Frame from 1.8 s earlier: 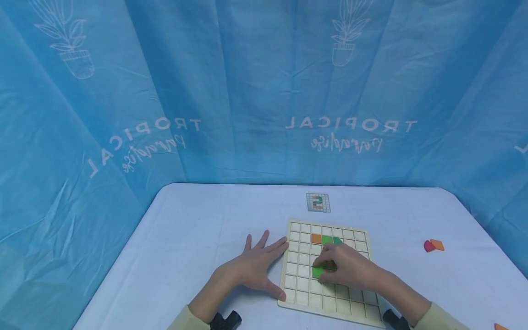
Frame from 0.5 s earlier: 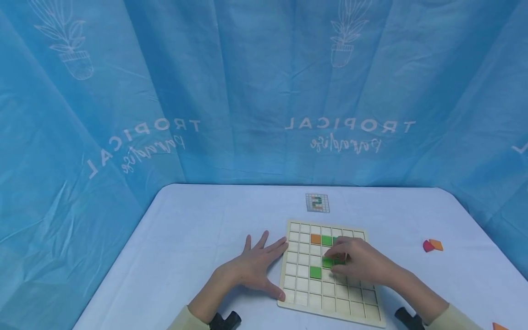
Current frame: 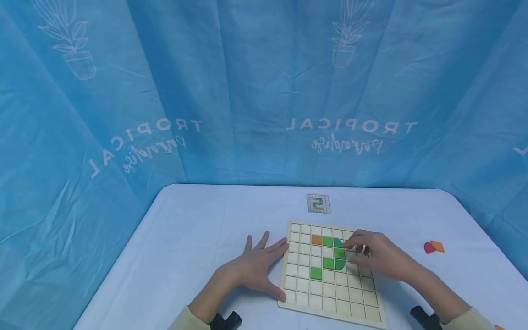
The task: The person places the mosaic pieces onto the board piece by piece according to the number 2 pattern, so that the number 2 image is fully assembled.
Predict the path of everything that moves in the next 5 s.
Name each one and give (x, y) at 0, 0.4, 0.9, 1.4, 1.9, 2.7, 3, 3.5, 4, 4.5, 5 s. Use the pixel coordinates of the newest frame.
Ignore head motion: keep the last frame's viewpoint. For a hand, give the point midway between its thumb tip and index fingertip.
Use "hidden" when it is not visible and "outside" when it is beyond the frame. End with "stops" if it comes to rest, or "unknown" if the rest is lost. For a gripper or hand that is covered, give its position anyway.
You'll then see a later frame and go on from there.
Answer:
red quarter-circle tile: (429, 247) (429, 247) (429, 247) (429, 247) (429, 247) (429, 247) (428, 247) (428, 249) (424, 248) (410, 244) (395, 243)
right hand: (338, 253) (354, 247) (371, 239) (388, 238) (403, 239) (415, 245) (418, 247) (418, 247) (415, 246) (402, 244) (387, 243)

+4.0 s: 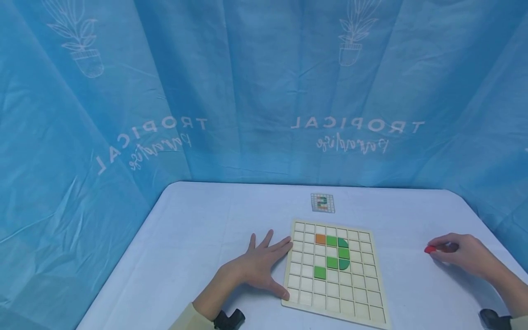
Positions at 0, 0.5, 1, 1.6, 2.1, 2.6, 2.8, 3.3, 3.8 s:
red quarter-circle tile: (430, 249) (416, 245) (401, 244) (382, 247) (366, 248) (355, 248) (351, 248) (341, 251) (330, 255)
right hand: (421, 247) (408, 245) (392, 244) (374, 246) (359, 247) (347, 247) (343, 247) (333, 251) (322, 255)

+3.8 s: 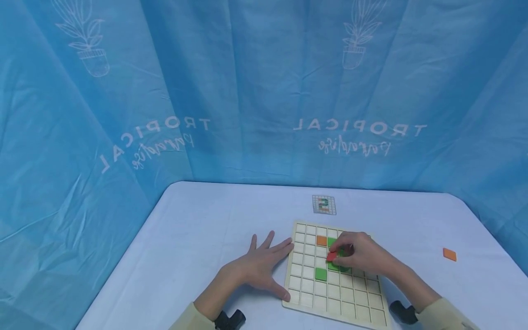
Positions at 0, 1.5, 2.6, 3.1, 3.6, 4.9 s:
red quarter-circle tile: (332, 257) (321, 262) stops
right hand: (323, 257) (315, 264) (332, 260) (352, 254) (371, 257) (407, 288)

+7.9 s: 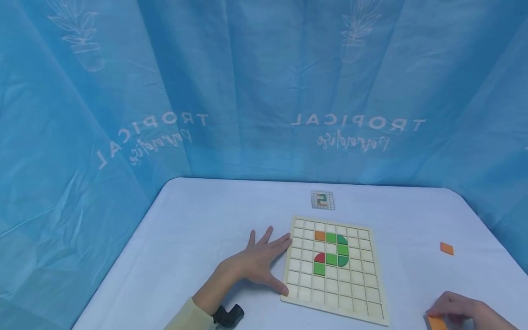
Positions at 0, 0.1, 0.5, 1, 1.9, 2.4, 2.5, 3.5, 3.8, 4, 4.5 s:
orange square tile: (437, 323) (436, 321) (420, 308) (397, 294) (366, 283) (353, 280) (350, 280) (328, 279) (323, 281) (321, 281) (319, 282)
right hand: (423, 324) (421, 320) (405, 304) (386, 293) (353, 284) (341, 281) (339, 281) (316, 279) (310, 280) (309, 282) (307, 284)

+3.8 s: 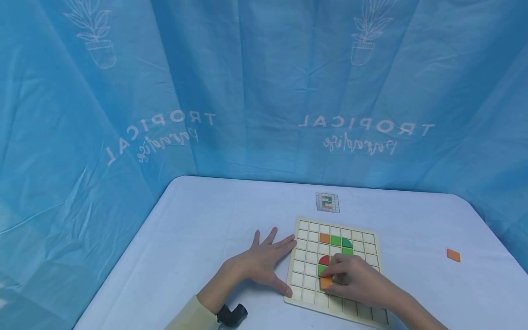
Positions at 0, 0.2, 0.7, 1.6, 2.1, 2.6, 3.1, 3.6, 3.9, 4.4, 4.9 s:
right hand: (315, 282) (313, 284) (311, 286) (326, 276) (349, 266) (364, 257) (384, 250) (402, 244) (414, 240) (433, 239) (443, 244)

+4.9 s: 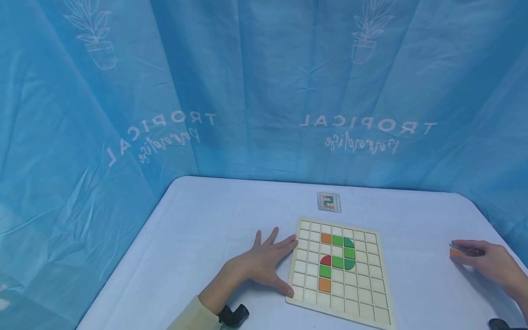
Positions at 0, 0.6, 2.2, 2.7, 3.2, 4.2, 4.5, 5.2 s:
orange square tile: (455, 254) (456, 255) (422, 255) (410, 255) (399, 258) (383, 260) (378, 262) (361, 268)
right hand: (445, 244) (443, 251) (408, 252) (395, 253) (385, 256) (371, 258) (365, 260) (349, 267)

